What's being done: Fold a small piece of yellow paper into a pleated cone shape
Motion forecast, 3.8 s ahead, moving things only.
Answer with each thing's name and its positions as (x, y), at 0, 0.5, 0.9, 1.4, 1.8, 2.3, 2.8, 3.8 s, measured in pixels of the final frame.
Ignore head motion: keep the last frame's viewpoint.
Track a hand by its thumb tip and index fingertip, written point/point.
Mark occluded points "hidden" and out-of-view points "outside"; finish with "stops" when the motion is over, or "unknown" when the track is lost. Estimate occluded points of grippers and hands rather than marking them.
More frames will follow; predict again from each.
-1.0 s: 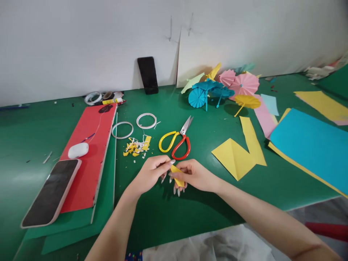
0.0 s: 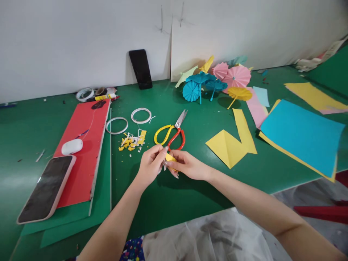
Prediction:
small folded yellow paper cone: (171, 160) (174, 161) (174, 161) (173, 160) (173, 158) (175, 159) (178, 174) (175, 169)
left hand: (168, 149)/(161, 161) (170, 151)/(163, 163) (173, 155)/(166, 164) (174, 157)/(165, 164) (168, 150)/(160, 162) (167, 150)/(163, 161) (174, 161)/(165, 173) (170, 157)/(160, 170)
right hand: (165, 164)/(171, 165) (166, 165)/(172, 165) (166, 171)/(172, 166) (165, 168)/(172, 165) (166, 165)/(173, 164) (168, 156)/(170, 164) (168, 174)/(174, 170) (167, 172)/(167, 171)

